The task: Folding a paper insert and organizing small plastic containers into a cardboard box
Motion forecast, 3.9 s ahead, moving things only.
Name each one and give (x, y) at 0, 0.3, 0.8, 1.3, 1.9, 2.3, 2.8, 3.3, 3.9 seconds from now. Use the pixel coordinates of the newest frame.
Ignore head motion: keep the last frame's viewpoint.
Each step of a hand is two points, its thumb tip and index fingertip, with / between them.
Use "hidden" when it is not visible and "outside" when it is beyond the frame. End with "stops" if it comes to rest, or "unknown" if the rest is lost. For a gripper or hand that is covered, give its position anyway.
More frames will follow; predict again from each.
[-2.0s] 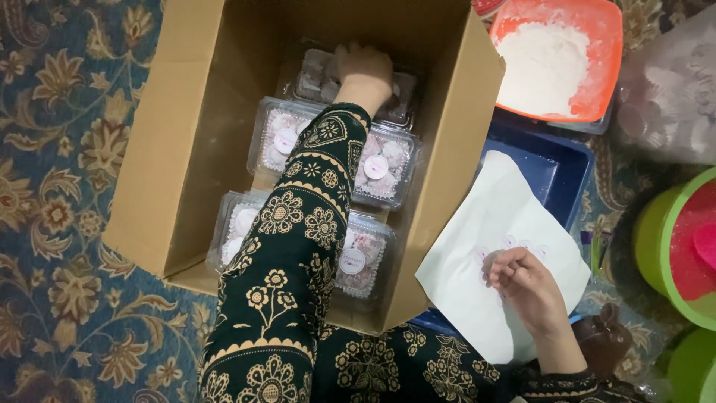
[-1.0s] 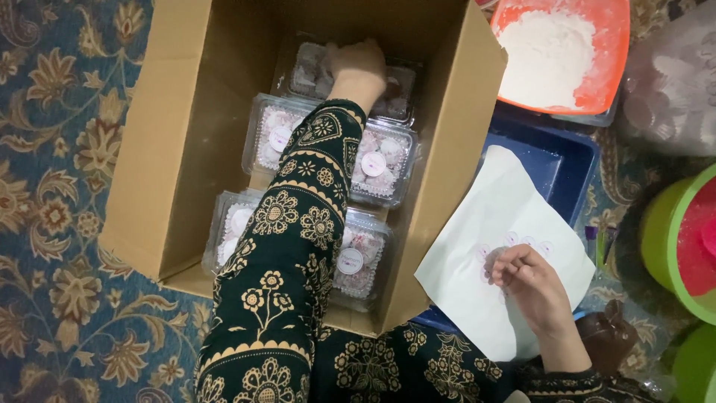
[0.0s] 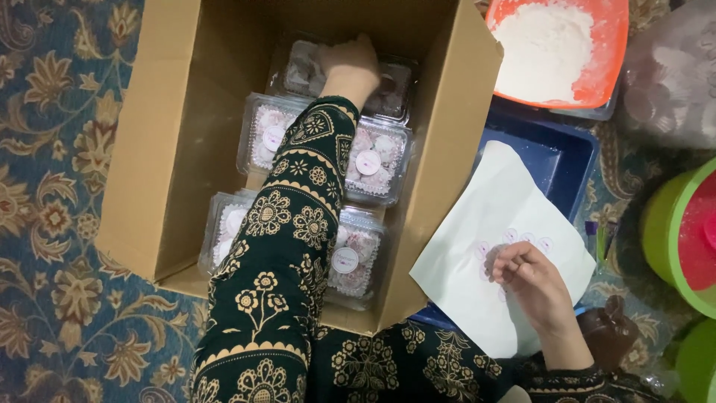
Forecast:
white sticker sheet: (500, 242) (500, 242) (500, 242) (522, 247) (508, 230) (516, 244) (512, 241) (497, 246) (493, 251)
left hand: (367, 79)/(361, 50) (364, 70)/(364, 69) (483, 225)/(458, 225) (539, 375)/(478, 313) (479, 245)/(444, 221) (529, 277)/(491, 233) (518, 274)/(484, 228) (506, 273)/(470, 228) (497, 272)/(487, 242)
right hand: (518, 265)/(504, 261) (516, 262)/(502, 256) (485, 281)/(493, 261) (489, 306)/(503, 265) (535, 276)/(550, 257) (517, 279)/(535, 258) (536, 285)/(550, 271) (519, 281)/(528, 273) (514, 282)/(521, 278)

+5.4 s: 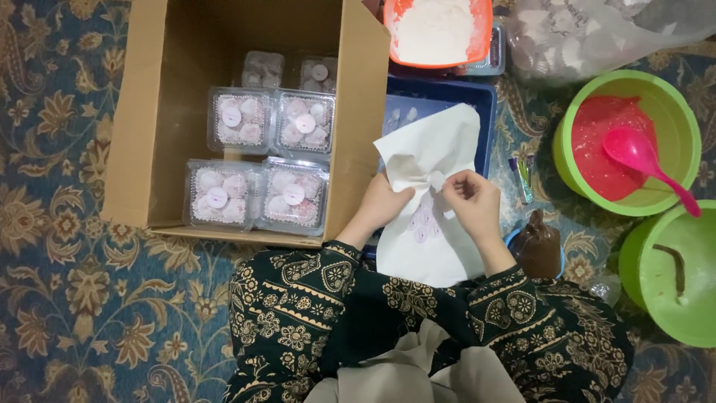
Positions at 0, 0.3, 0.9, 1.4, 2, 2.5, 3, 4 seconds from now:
white sticker sheet: (428, 195) (432, 196) (456, 188) stops
small round sticker: (439, 181) (447, 186) (446, 188) (439, 181) (263, 70) (262, 58) (264, 64) (267, 62)
left hand: (421, 183)/(410, 169) (414, 183)/(387, 132) (442, 194)/(430, 192) (427, 184)/(420, 185) (252, 69)/(252, 73) (249, 57)/(244, 55) (247, 63)/(247, 64) (269, 78)/(239, 54)
right hand: (445, 186)/(446, 187) (455, 181)/(455, 186) (455, 185)/(454, 193) (463, 172)/(458, 183) (415, 188)/(413, 193) (417, 192)/(414, 194) (421, 193)/(416, 195) (427, 193)/(423, 193)

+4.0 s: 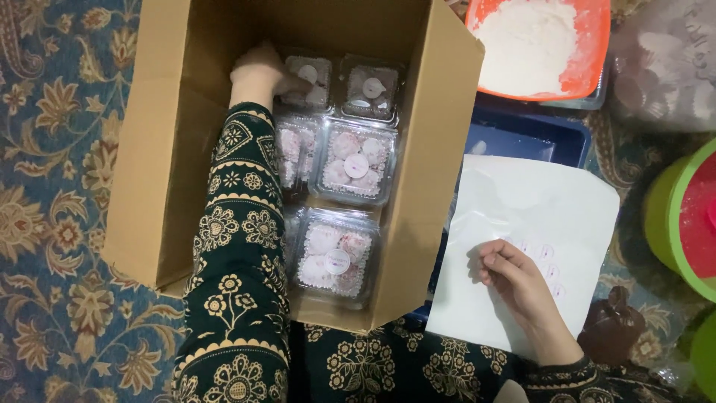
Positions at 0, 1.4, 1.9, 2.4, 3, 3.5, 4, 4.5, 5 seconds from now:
clear plastic container of sweets: (336, 257) (336, 257) (336, 257) (322, 262) (356, 85) (373, 78) (369, 82) (366, 90) (366, 90)
left hand: (307, 93)/(272, 59) (272, 225)/(243, 182) (327, 244)/(301, 217) (307, 248)/(281, 228) (320, 36)/(324, 41) (363, 37)/(353, 51) (374, 75)/(345, 70) (241, 170)/(211, 176) (246, 259)/(202, 204)
right hand: (487, 257)/(481, 257) (360, 280)/(364, 253) (313, 241)/(340, 227) (310, 211)/(327, 206) (459, 190)/(470, 186) (468, 269)/(469, 249) (461, 275)/(460, 255) (388, 306)/(382, 285) (273, 252)/(290, 219)

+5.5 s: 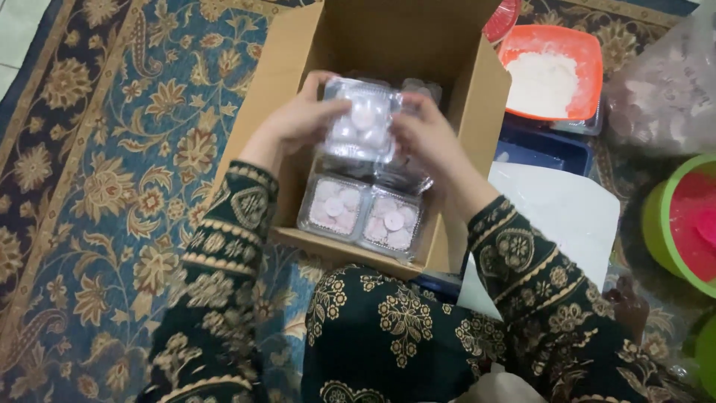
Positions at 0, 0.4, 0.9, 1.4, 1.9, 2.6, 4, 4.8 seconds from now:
clear plastic container of sweets: (360, 119) (374, 80) (365, 90) stops
clear plastic container of sweets: (336, 206) (336, 206) (336, 206) (336, 206) (340, 207) (334, 210) (421, 101) (422, 95)
left hand: (351, 108)/(341, 81) (368, 63)/(355, 47) (359, 73)/(346, 78) (400, 129)/(382, 102) (353, 199)/(331, 175) (337, 209)/(330, 185) (408, 88)/(403, 93) (394, 218)/(368, 200)
right hand: (392, 119)/(395, 101) (507, 122)/(526, 82) (541, 164)/(549, 135) (489, 185)/(489, 158) (425, 217)/(422, 192) (339, 215)/(342, 176) (492, 116)/(503, 89) (469, 162)/(467, 142)

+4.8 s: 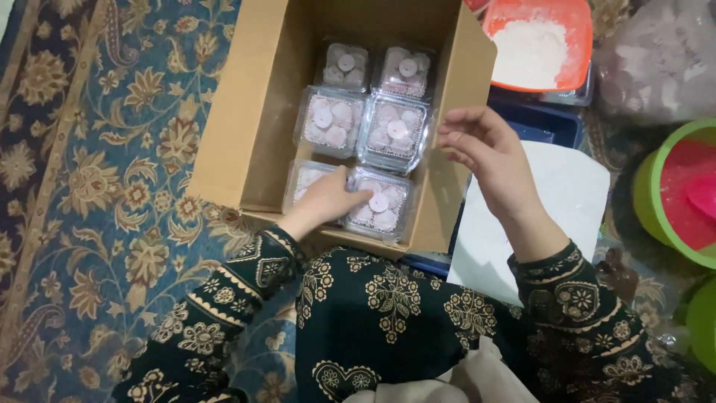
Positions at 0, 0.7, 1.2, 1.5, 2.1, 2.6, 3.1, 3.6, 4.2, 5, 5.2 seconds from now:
white sticker sheet: (535, 218) (535, 218) (535, 218) (535, 218) (535, 218) (535, 218) (535, 218) (535, 218) (535, 218) (539, 234) (539, 231)
clear plastic container of sweets: (378, 204) (357, 161) (349, 48) (350, 62) stops
left hand: (378, 198)/(353, 181) (350, 146)/(323, 120) (341, 29)/(327, 17) (342, 47)/(323, 31) (344, 61)/(314, 50) (341, 128)/(312, 98) (339, 124)/(315, 86) (337, 107)/(306, 78) (338, 207)/(332, 192) (434, 229)/(407, 207) (429, 222)/(416, 205)
right hand: (449, 135)/(446, 115) (413, 112)/(412, 94) (366, 50)/(377, 27) (372, 58)/(383, 37) (383, 63)/(381, 60) (374, 161)/(370, 85) (380, 154)/(365, 76) (374, 141)/(380, 76) (403, 207)/(444, 162) (540, 252)/(567, 225) (550, 254)/(591, 230)

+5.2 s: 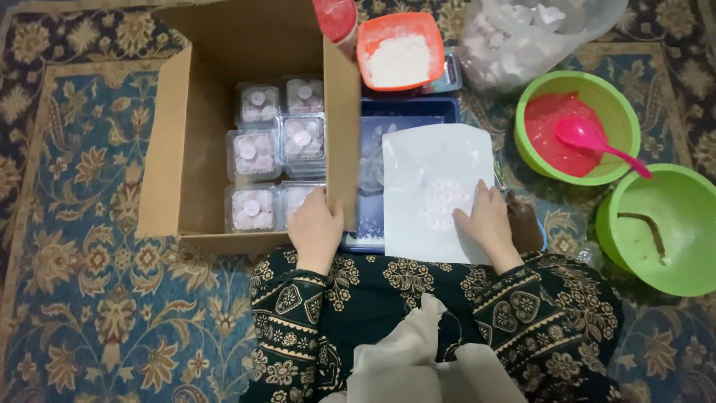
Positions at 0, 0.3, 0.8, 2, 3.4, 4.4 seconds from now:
white sticker sheet: (439, 193) (434, 193) (444, 165) (166, 120) (232, 125) (232, 125)
left hand: (339, 205)/(327, 195) (335, 204)/(323, 183) (353, 198)/(325, 169) (126, 103)/(118, 101) (326, 189)/(315, 164) (331, 185)/(324, 153)
right hand: (455, 209)/(482, 181) (456, 206)/(490, 169) (494, 185)/(493, 178) (406, 177)/(405, 151) (449, 188)/(468, 160) (421, 189)/(430, 165)

